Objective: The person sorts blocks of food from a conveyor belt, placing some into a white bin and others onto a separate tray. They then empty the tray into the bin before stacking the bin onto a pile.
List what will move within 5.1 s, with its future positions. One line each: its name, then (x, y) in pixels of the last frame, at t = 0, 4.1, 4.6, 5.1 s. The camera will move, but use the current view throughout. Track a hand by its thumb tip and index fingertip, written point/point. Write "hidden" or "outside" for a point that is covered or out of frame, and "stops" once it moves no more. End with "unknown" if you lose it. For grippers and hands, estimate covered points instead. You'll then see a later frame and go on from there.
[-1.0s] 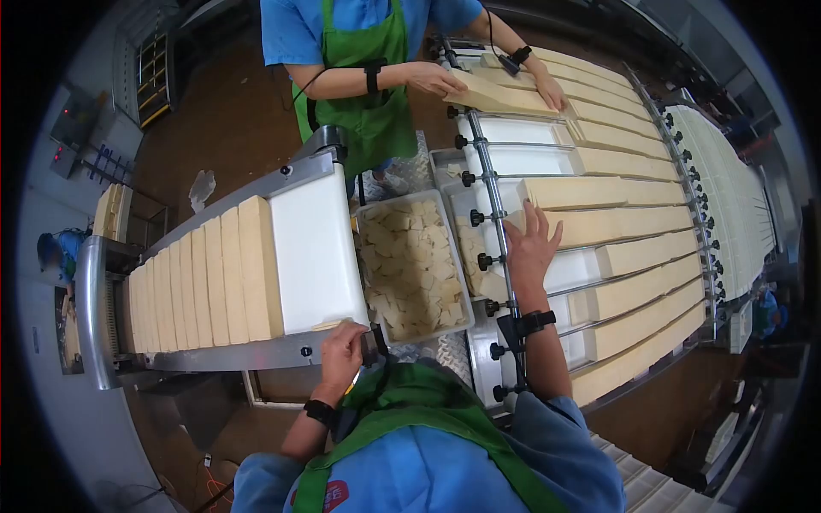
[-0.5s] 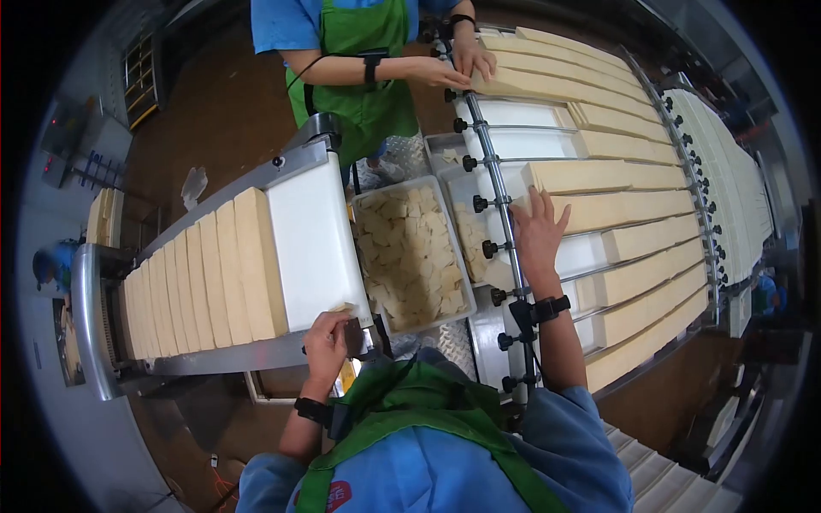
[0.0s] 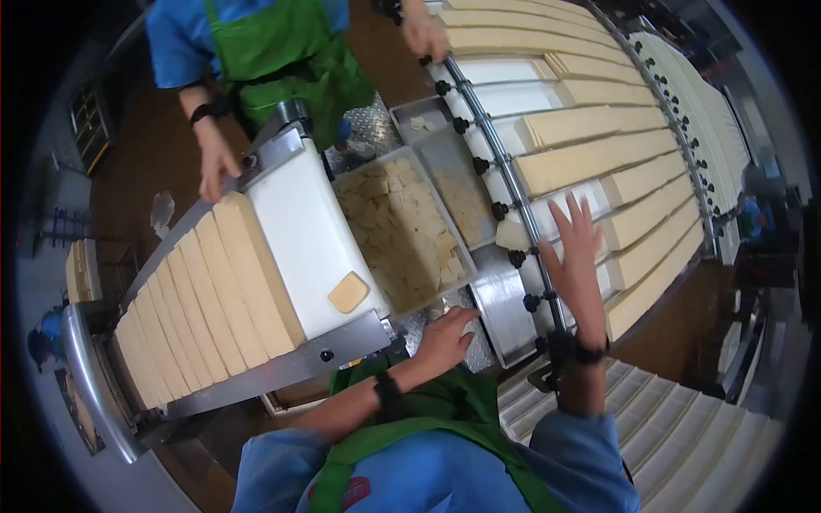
left hand: (472, 333)/(477, 314) (422, 286)/(405, 275) (469, 326)/(463, 317) (536, 306)/(532, 292)
right hand: (544, 243)/(552, 204) (566, 359)/(571, 348) (631, 422)/(644, 406) unknown

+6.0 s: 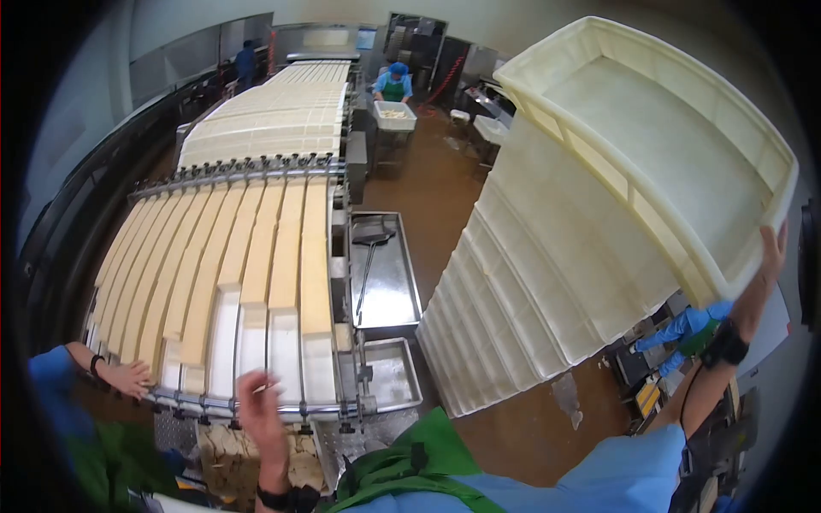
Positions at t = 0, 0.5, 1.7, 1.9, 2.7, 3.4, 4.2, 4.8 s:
empty white plastic bin: (654, 154) (532, 321) (288, 453) (248, 458) (252, 456) (256, 465) (265, 463) (211, 454)
left hand: (273, 395)/(265, 379) (429, 448)/(437, 431) (309, 486)/(299, 489) (280, 498)/(267, 500) (310, 503)/(296, 506) (304, 499)/(298, 499) (307, 498)/(296, 500) (319, 506)/(322, 509)
right hand: (765, 225)/(767, 207) (671, 315)/(688, 266) (405, 444)/(401, 435) (345, 456)/(339, 453) (307, 455)/(308, 457) (307, 453)/(317, 455) (306, 452)/(315, 450) (326, 475)/(334, 474)

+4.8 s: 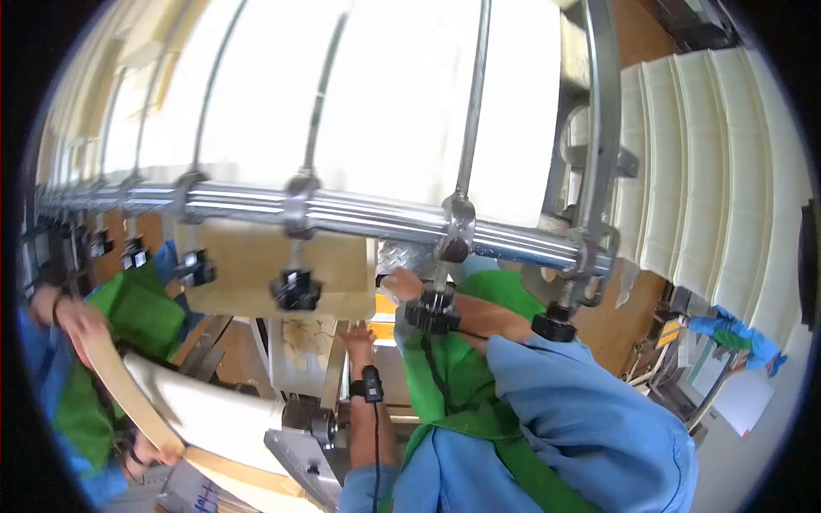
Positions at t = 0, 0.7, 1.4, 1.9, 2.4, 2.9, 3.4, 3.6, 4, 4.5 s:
long beige food block: hidden (239, 483) (235, 487) (230, 482) (197, 452) hidden outside hidden hidden hidden
long beige food block: hidden (251, 459) (251, 459) (251, 459) (251, 459) (251, 459) (251, 459) (251, 459) (251, 459) (241, 437)
left hand: (351, 320)/(352, 319) (355, 492)/(354, 486) (284, 500)/(286, 511) (269, 496)/(273, 511) (264, 461)/(244, 475) unknown
right hand: (378, 285)/(389, 281) (235, 455)/(237, 453) (198, 470)/(184, 465) (190, 462)/(175, 448) (159, 432)/(136, 401) unknown

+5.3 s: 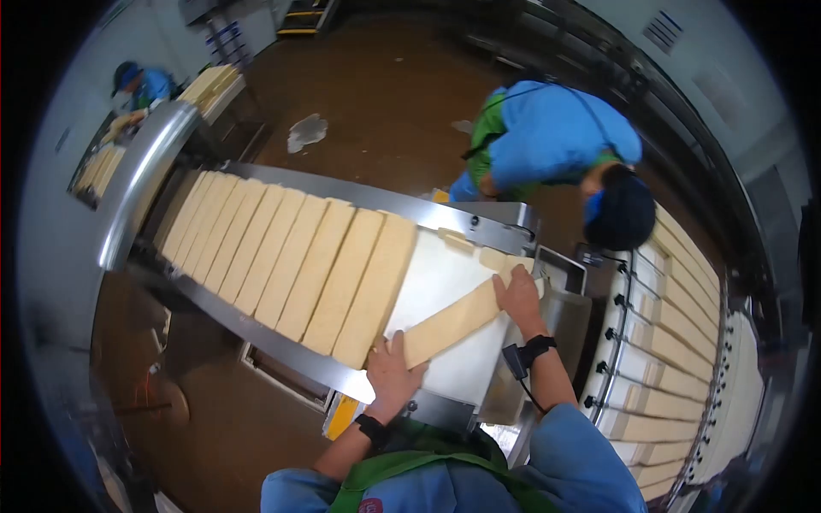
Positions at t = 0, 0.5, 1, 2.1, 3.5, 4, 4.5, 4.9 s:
long beige food block: (452, 323) (522, 365) (614, 460) (637, 456) (646, 457) stops
long beige food block: (376, 290) (376, 290) (376, 290) (376, 290) (432, 312) (475, 334) (623, 477) (616, 489)
left hand: (424, 366)/(398, 334) (483, 390)/(484, 356) (593, 480)/(616, 455) (600, 441)/(621, 423) (423, 376)/(394, 347) (433, 373)/(414, 340) (576, 476)/(609, 455) (585, 493)/(605, 467)
right hand: (492, 281)/(510, 276) (579, 365)/(598, 359) (650, 455)/(647, 455) (593, 456)/(618, 442) (451, 264)/(463, 240) (509, 300)/(528, 292) (644, 478)/(648, 478) (629, 476)/(641, 478)

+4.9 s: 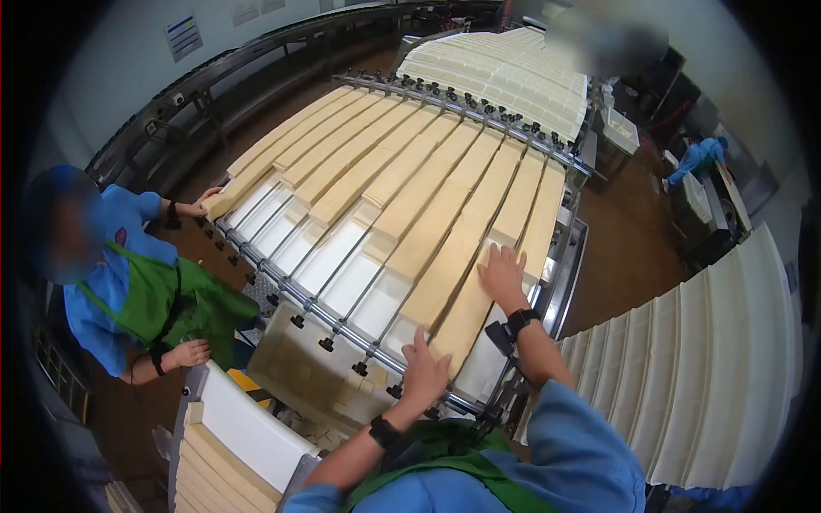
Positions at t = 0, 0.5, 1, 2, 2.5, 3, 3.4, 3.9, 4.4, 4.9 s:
long beige food block: (471, 308) (481, 285) (470, 277) (470, 277) (470, 277) (470, 277) (470, 277) (470, 277) (470, 277) hidden
long beige food block: (231, 468) (231, 468) (230, 462) (247, 431) (256, 416) (473, 344) (503, 328) (513, 297) stops
long beige food block: (210, 502) (210, 502) (210, 502) (210, 502) (210, 502) (210, 502) (210, 502) (210, 502) (210, 502) (219, 479)
left hand: (448, 362)/(419, 331) (430, 361)/(416, 334) (270, 480)/(249, 488) (272, 472)/(246, 479) (283, 458)/(251, 457) (443, 414)/(422, 375) (479, 378)/(457, 348) (443, 390)/(444, 356) (263, 471)/(239, 473) (266, 496)/(250, 508)
right hand: (480, 268)/(493, 247) (449, 342)/(447, 308) (257, 415)/(235, 399) (208, 400)/(203, 383) (236, 383)/(233, 358) (516, 282)/(522, 273) (514, 284)/(523, 267) (472, 375)/(473, 340) (291, 408)/(265, 390) (194, 446)/(184, 434)

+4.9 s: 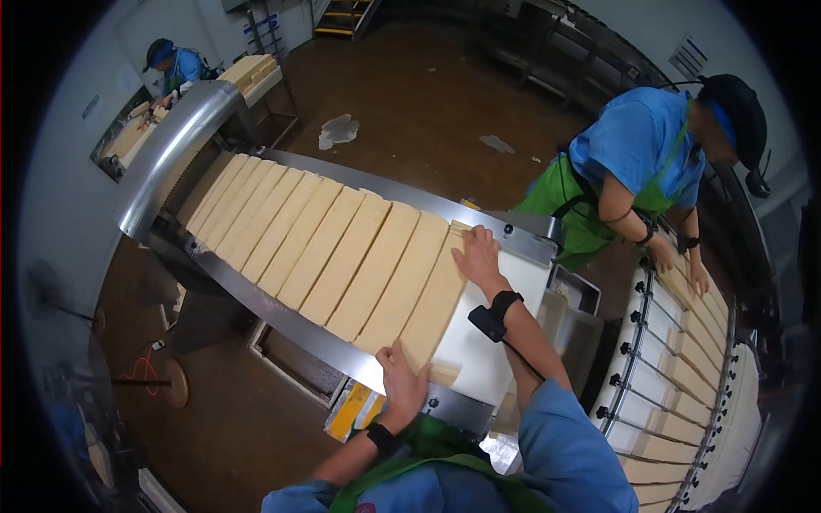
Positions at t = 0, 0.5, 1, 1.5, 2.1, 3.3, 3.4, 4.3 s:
long beige food block: (434, 301) (475, 317) (530, 339) (663, 385) (672, 392) stops
long beige food block: (373, 271) (373, 271) (373, 271) (373, 271) hidden (428, 298) stops
left hand: (427, 367)/(397, 341) (447, 360)/(424, 330) (480, 359)/(478, 325) (636, 391)/(655, 362) (647, 393)/(663, 365) (400, 363)/(373, 350) (403, 363)/(371, 345) (422, 359)/(390, 332)
right hand: (452, 249)/(462, 231) (512, 274)/(526, 269) (569, 328)/(588, 322) (680, 383)/(680, 388) (676, 384)/(681, 393) (519, 317)/(520, 296) (467, 283)/(470, 261) (433, 249)/(451, 232)

